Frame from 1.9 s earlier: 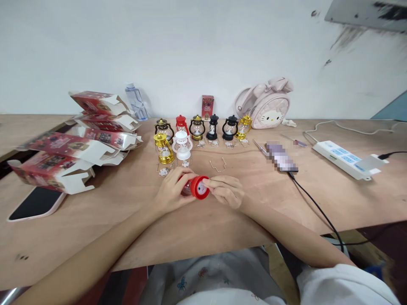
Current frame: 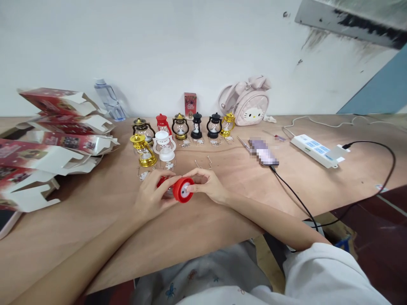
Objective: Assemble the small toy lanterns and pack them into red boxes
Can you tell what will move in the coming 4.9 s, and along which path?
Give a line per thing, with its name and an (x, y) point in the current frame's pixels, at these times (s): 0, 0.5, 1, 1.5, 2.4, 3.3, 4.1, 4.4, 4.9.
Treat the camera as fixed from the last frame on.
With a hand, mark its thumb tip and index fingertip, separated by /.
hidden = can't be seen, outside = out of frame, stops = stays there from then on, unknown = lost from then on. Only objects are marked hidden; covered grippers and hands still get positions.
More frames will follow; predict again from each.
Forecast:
red toy lantern: (176, 189) (176, 189) (175, 186) (161, 178) (170, 174) (170, 172) (167, 170) (166, 170) (170, 172)
thin wire lantern handle: (203, 164) (203, 164) (203, 164) (201, 165) (198, 168) (196, 166) (199, 176) (202, 174) (198, 166)
left hand: (183, 193)/(181, 179) (183, 192)/(181, 179) (182, 190)/(176, 176) (157, 166)/(154, 156) (160, 168)/(165, 168) (160, 166)/(165, 165) (156, 167)/(161, 166) (156, 167)/(161, 166) (159, 166)/(163, 165)
right hand: (184, 192)/(184, 179) (185, 193)/(186, 181) (196, 167)/(193, 168) (204, 169)/(200, 168) (202, 162)/(205, 159) (200, 164)/(202, 160) (202, 174)/(197, 171) (205, 171)/(203, 172) (202, 161)/(202, 163)

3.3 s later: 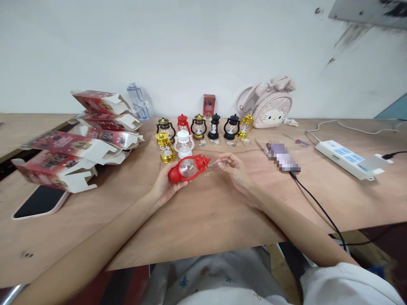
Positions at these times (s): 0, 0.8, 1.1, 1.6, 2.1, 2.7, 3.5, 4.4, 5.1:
red toy lantern: (188, 169) (185, 167) (185, 167) (188, 169) (192, 172) (195, 174) (200, 175) (202, 181) (201, 182)
thin wire lantern handle: (214, 165) (215, 175) (218, 174) (215, 165) (214, 173) (215, 168) (222, 168) (217, 165) (217, 163)
left hand: (180, 163)/(184, 162) (176, 163)/(180, 162) (176, 163)/(181, 162) (179, 163)/(182, 162) (183, 165)/(186, 167) (188, 168)/(187, 170) (194, 174)/(189, 170) (197, 183)/(204, 170) (196, 180)/(203, 172)
right hand: (218, 163)/(220, 159) (217, 173)/(213, 170) (221, 171)/(218, 172) (220, 160)/(219, 163) (217, 162)/(217, 165) (218, 161)/(219, 164) (215, 170)/(217, 169) (216, 169)/(217, 169) (221, 164)/(220, 166)

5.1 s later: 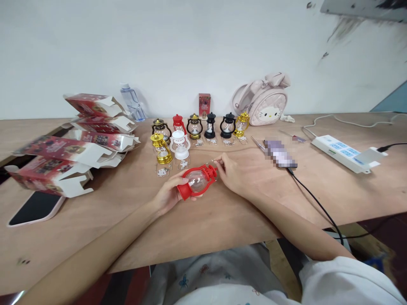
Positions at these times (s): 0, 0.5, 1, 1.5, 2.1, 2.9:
thin wire lantern handle: (213, 163) (211, 166) (211, 170) (212, 169) (211, 163) (199, 165)
left hand: (191, 181)/(199, 171) (191, 184)/(199, 172) (199, 193)/(203, 175) (200, 193)/(203, 176) (197, 187)/(200, 172) (198, 186)/(193, 172)
right hand: (217, 163)/(216, 165) (214, 168)/(211, 170) (219, 166)/(214, 172) (217, 165)/(214, 171) (214, 162)/(213, 163) (204, 176)/(199, 170)

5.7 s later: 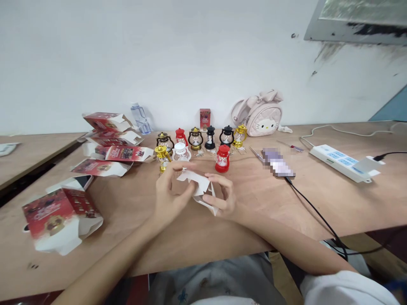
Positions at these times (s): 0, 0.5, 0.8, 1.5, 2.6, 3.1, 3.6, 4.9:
red printed cardboard box: (200, 188) (202, 188) (200, 183) (198, 179) (202, 177) (204, 177) (202, 182) (199, 179)
left hand: (193, 180)/(193, 169) (206, 195)/(201, 176) (200, 199)/(202, 178) (195, 200)/(200, 184) (211, 200)/(212, 188) (209, 199)/(208, 200) (208, 201)/(212, 188) (205, 196)/(205, 179)
right hand: (199, 200)/(198, 196) (204, 200)/(207, 186) (213, 198)/(207, 183) (214, 184)/(214, 178) (222, 184)/(212, 191) (222, 189)/(220, 200) (224, 184)/(218, 192) (228, 175)/(235, 169)

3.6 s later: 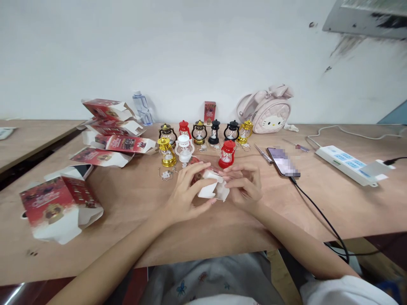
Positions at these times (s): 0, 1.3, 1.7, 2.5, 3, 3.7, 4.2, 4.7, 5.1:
red printed cardboard box: (207, 177) (204, 174) (203, 174) (199, 174) (193, 180) (191, 183) (189, 183) (193, 185) (198, 174)
left hand: (212, 197)/(217, 183) (209, 192)/(210, 174) (208, 191)/(211, 175) (207, 187)/(215, 190) (205, 189)/(212, 189) (208, 193)/(209, 192) (207, 193)/(208, 189) (209, 198)/(208, 196) (216, 206)/(219, 204)
right hand: (230, 181)/(224, 188) (235, 171)/(242, 165) (228, 187)/(218, 174) (224, 183)/(220, 179) (217, 185)/(218, 183) (218, 186)/(218, 183) (217, 185)/(219, 182) (212, 193)/(207, 169) (225, 180)/(211, 174)

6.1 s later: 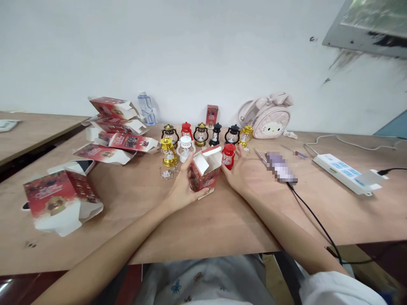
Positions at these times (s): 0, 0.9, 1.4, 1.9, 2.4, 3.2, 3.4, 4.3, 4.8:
red toy lantern: (228, 157) (212, 150) (203, 158) (205, 157) (207, 160) (205, 172) (206, 169) hidden hidden
red printed cardboard box: (204, 172) (206, 180) (203, 178) stops
left hand: (210, 190)/(192, 154) (212, 196)/(195, 157) (211, 193)/(191, 158) (209, 191)/(189, 154) (209, 191)/(190, 154) (206, 190)/(203, 160) (207, 191)/(204, 165) (209, 193)/(202, 164) (207, 190)/(196, 156)
right hand: (221, 162)/(238, 145) (215, 147)/(218, 129) (201, 168)/(205, 146) (210, 155)/(199, 154) (210, 168)/(202, 170) (214, 145)/(207, 147) (214, 146)/(212, 138) (212, 170)/(201, 161) (213, 167)/(200, 164)

